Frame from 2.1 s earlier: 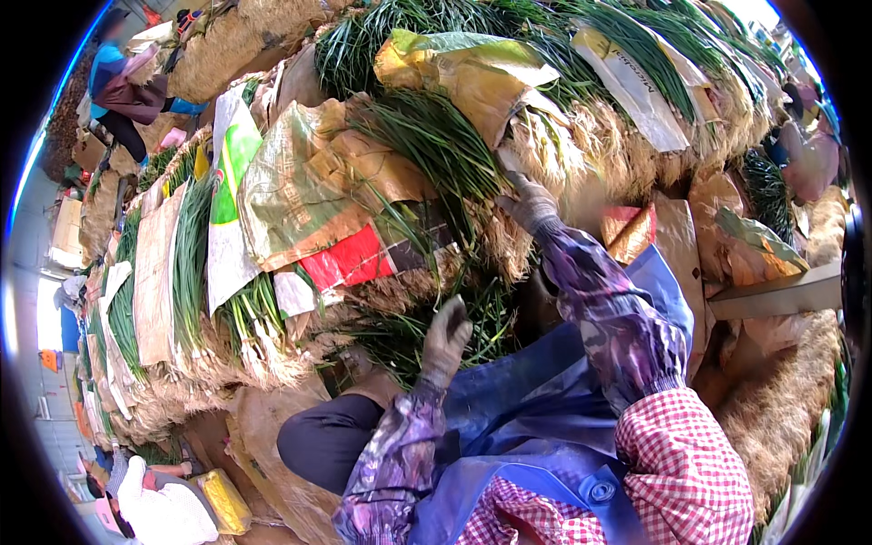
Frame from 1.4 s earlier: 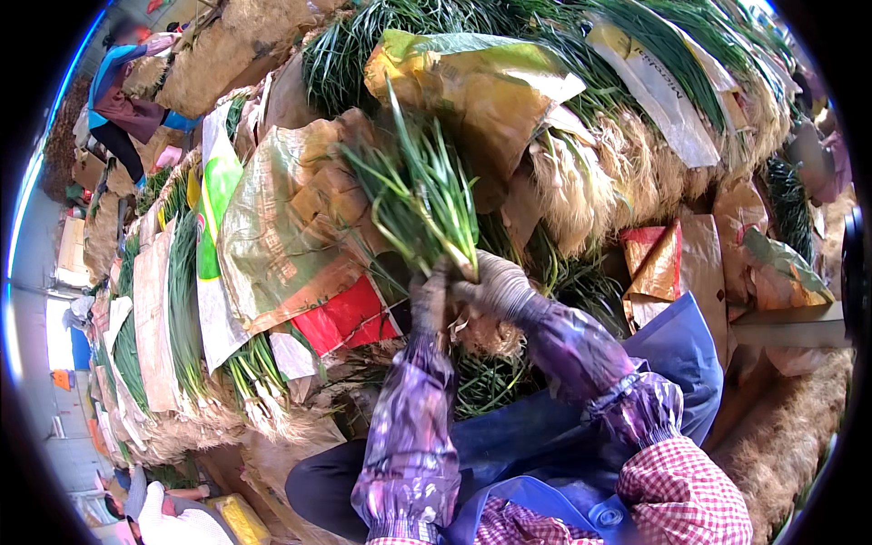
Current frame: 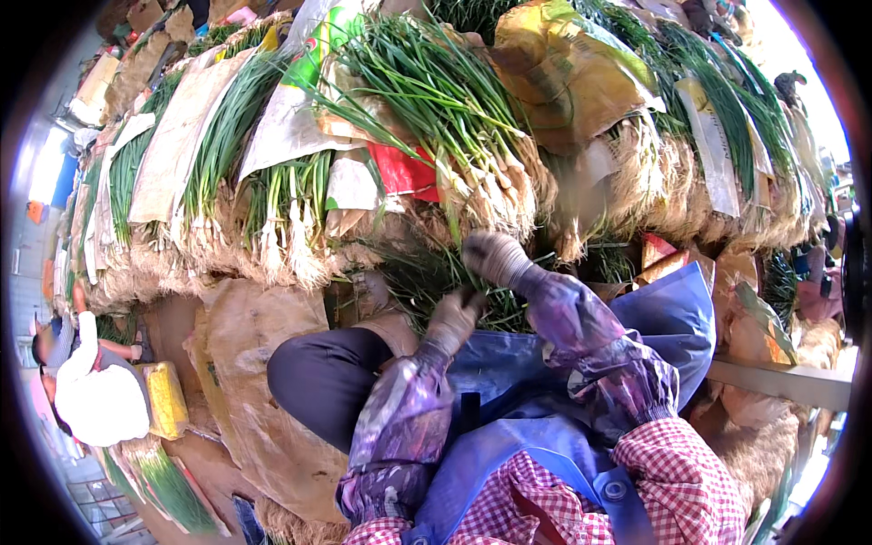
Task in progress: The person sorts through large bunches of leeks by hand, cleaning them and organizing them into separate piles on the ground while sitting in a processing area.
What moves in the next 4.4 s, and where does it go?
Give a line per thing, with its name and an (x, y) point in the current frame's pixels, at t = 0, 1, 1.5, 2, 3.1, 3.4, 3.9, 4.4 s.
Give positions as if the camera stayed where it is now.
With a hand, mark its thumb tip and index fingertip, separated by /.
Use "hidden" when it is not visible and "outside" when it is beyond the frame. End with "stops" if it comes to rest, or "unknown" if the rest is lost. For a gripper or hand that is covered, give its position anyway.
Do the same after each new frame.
bunch of cleaned leeks: hidden (464, 200) (463, 232) (378, 239) (427, 241) (401, 228) (389, 224) (409, 237)
left hand: (481, 295)/(477, 296) (484, 260)/(493, 263) (465, 284)/(483, 292) (404, 298)/(439, 307) (433, 282)/(462, 293) (433, 280)/(446, 275) (450, 242)/(460, 235) (451, 268)/(459, 268)
right hand: (467, 259)/(465, 248) (479, 225)/(477, 225) (523, 277)/(528, 273) (515, 222)/(518, 214) (512, 258)/(508, 248) (482, 217)/(495, 206) (483, 208)/(489, 197) (451, 255)/(447, 227)

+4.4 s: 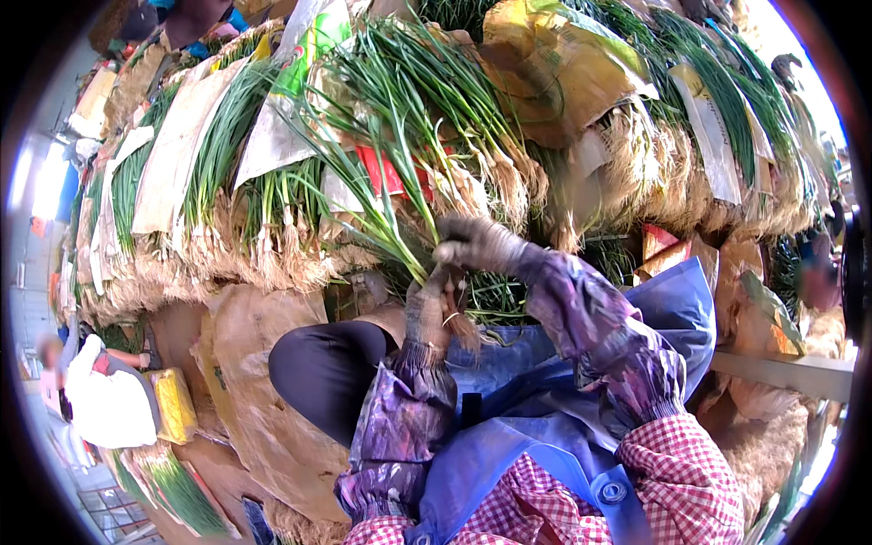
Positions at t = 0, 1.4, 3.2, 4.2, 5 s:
bunch of cleaned leeks: (395, 238) (348, 236) (352, 233) (366, 242) (369, 222)
left hand: (438, 267)/(447, 267) (421, 261)/(432, 254) (411, 245)/(424, 231) (403, 292)/(417, 282) (430, 246)/(427, 240)
right hand: (435, 254)/(432, 226) (450, 203)/(463, 196) (460, 185)/(468, 177) (475, 156)/(463, 167) (462, 266)/(447, 239)

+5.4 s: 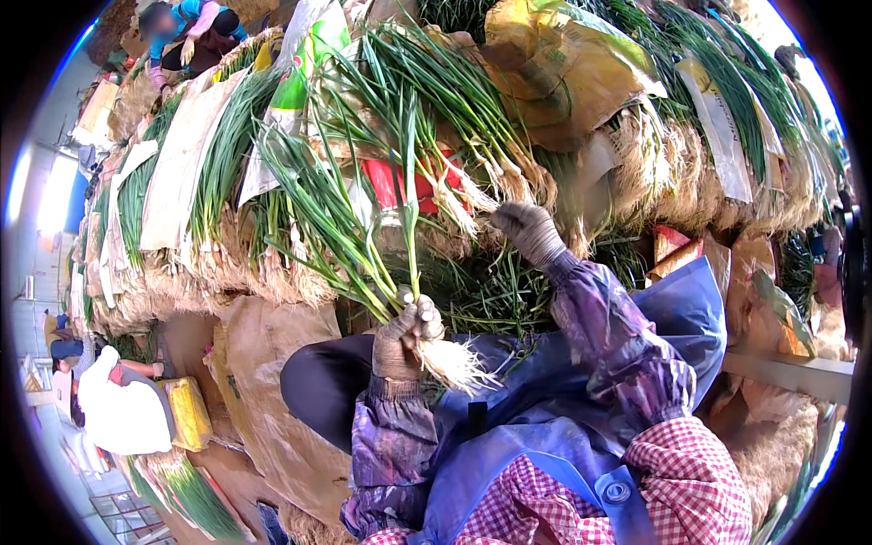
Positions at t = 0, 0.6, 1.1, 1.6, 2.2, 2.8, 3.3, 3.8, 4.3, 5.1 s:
bunch of cleaned leeks: (365, 259) (364, 271) (358, 236) (375, 250) (381, 267) (359, 237) (364, 247) (389, 258) (376, 261) (342, 258)
left hand: (408, 307)/(411, 298) (401, 321)/(409, 322) (405, 265)/(417, 260) (434, 278)/(435, 272) (433, 314)/(443, 323) (430, 271)/(426, 259) (435, 297)/(432, 282) (455, 309)/(451, 311) (442, 322)/(438, 308) (407, 296)/(409, 288)
right hand: (491, 221)/(489, 217) (444, 322)/(445, 312) (465, 180)/(473, 170) (457, 240)/(446, 225) (430, 268)/(437, 259) (449, 199)/(460, 192) (443, 223)/(436, 223) (432, 263)/(446, 253) (436, 249)/(440, 234) (443, 208)/(449, 207)

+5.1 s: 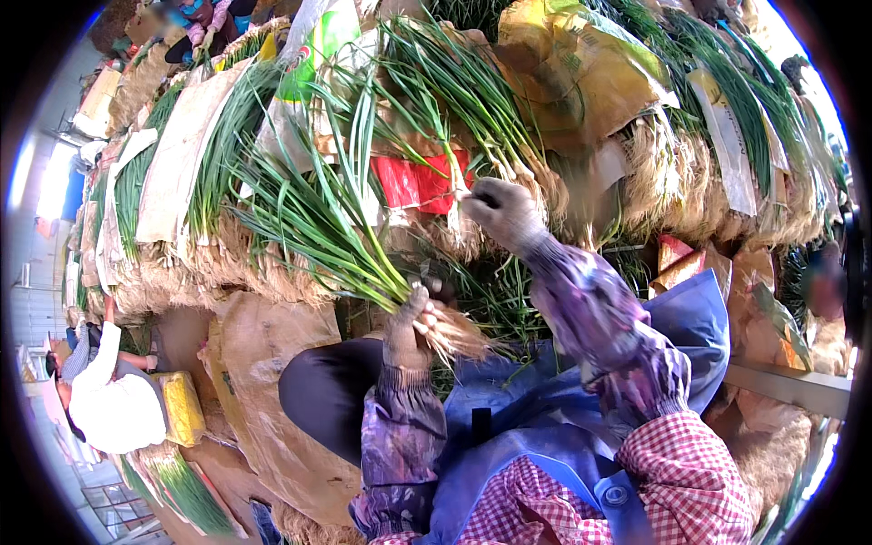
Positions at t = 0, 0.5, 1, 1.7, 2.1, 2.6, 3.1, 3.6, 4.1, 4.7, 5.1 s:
bunch of cleaned leeks: (354, 252) (394, 249) (382, 253) (351, 242) (384, 243) (388, 260) (393, 253) (405, 248) (364, 254) (405, 229) (355, 241)
left hand: (422, 296)/(424, 287) (462, 297)/(455, 289) (440, 311)/(445, 313) (424, 303)/(421, 291) (463, 301)/(456, 293) (461, 312)/(456, 305) (463, 317)/(454, 308) (468, 326)/(464, 320) (459, 319)/(454, 291) (476, 288)/(469, 280) (417, 303)/(423, 279)
right hand: (464, 206)/(470, 206) (457, 238)/(458, 244) (446, 278)/(453, 266) (456, 185)/(463, 182) (518, 242)/(520, 232) (522, 290)/(522, 275) (482, 317)/(477, 302) (444, 271)/(448, 254) (533, 207)/(539, 193) (486, 230)/(486, 199) (511, 287)/(514, 277)

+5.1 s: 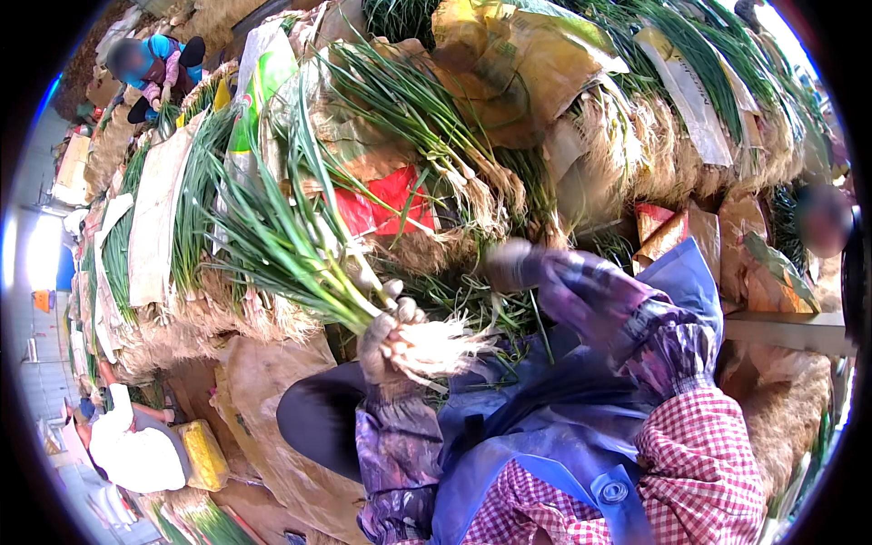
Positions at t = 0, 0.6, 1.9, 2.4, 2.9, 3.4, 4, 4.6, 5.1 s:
bunch of cleaned leeks: (320, 272) (361, 244) (300, 272) (352, 248) (367, 267) (366, 266) (362, 255) (354, 276) (353, 264)
left hand: (386, 322)/(391, 297) (435, 292)/(432, 284) (358, 332)/(353, 316) (422, 296)/(425, 280) (412, 341)/(418, 328) (427, 332)/(425, 314) (443, 312)/(445, 300) (402, 342)/(406, 332) (422, 326)/(421, 295)
right hand: (491, 288)/(494, 278) (464, 242)/(461, 234) (525, 320)/(526, 316) (471, 204)/(477, 192) (413, 284)/(401, 280) (430, 279)/(447, 274) (467, 184)/(469, 179) (478, 332)/(466, 320) (462, 215)/(469, 203)

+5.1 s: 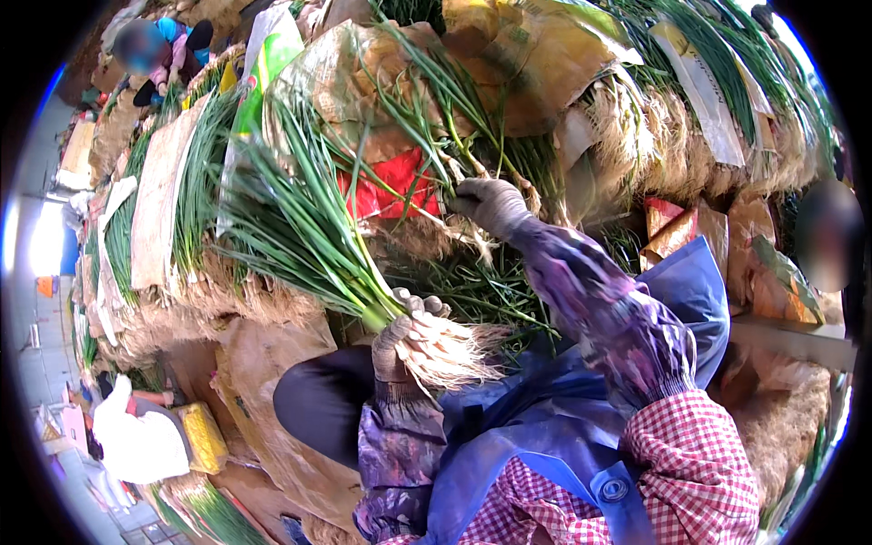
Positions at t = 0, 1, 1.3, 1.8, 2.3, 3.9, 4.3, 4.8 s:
bunch of cleaned leeks: (338, 259) (351, 275) (300, 280) (342, 271) (358, 272) (320, 299) (351, 258) (380, 264)
left hand: (409, 320)/(408, 289) (396, 358)/(397, 335) (370, 340)/(360, 283) (412, 313)/(416, 298) (430, 337)/(429, 318) (373, 396)/(377, 357) (429, 320)/(428, 288) (426, 331)/(440, 315)
right hand: (450, 206)/(458, 193) (455, 240)/(457, 236) (473, 284)/(481, 275) (418, 290)/(420, 285) (426, 226)/(432, 221) (486, 260)/(489, 259) (486, 205)/(481, 202) (425, 258)/(430, 257)

